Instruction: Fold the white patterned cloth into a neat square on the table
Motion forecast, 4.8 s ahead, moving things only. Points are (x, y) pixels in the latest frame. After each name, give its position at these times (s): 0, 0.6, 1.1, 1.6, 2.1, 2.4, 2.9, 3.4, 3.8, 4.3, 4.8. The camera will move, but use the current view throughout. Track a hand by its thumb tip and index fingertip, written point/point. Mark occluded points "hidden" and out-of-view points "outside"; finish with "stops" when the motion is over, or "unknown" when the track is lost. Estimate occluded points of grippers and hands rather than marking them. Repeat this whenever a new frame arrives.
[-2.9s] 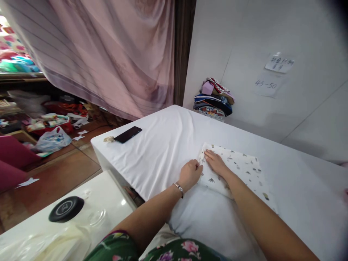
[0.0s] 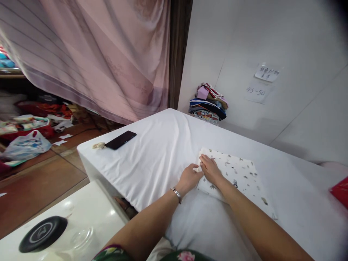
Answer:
white patterned cloth: (234, 180) (233, 180) (234, 179) (234, 179) (226, 178) (224, 178) (225, 178) (226, 178) (226, 181) (228, 181) (249, 131)
left hand: (202, 173)/(199, 168) (200, 177)/(199, 172) (200, 178)/(199, 171) (216, 173)/(211, 160) (225, 164)/(219, 153) unknown
right hand: (202, 163)/(199, 157) (201, 162)/(197, 157) (199, 162)/(197, 155) (206, 159)/(203, 151) (232, 162)/(234, 156) (234, 164)/(238, 157) unknown

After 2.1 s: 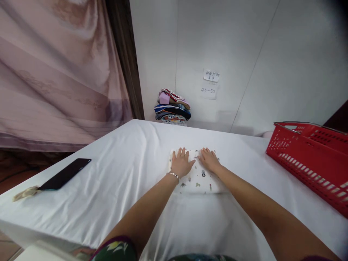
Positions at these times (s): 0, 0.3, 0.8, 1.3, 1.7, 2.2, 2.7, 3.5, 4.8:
white patterned cloth: (197, 173) (198, 173) (197, 173) (198, 173) (199, 176) (199, 175) (201, 127) (192, 158) (192, 158)

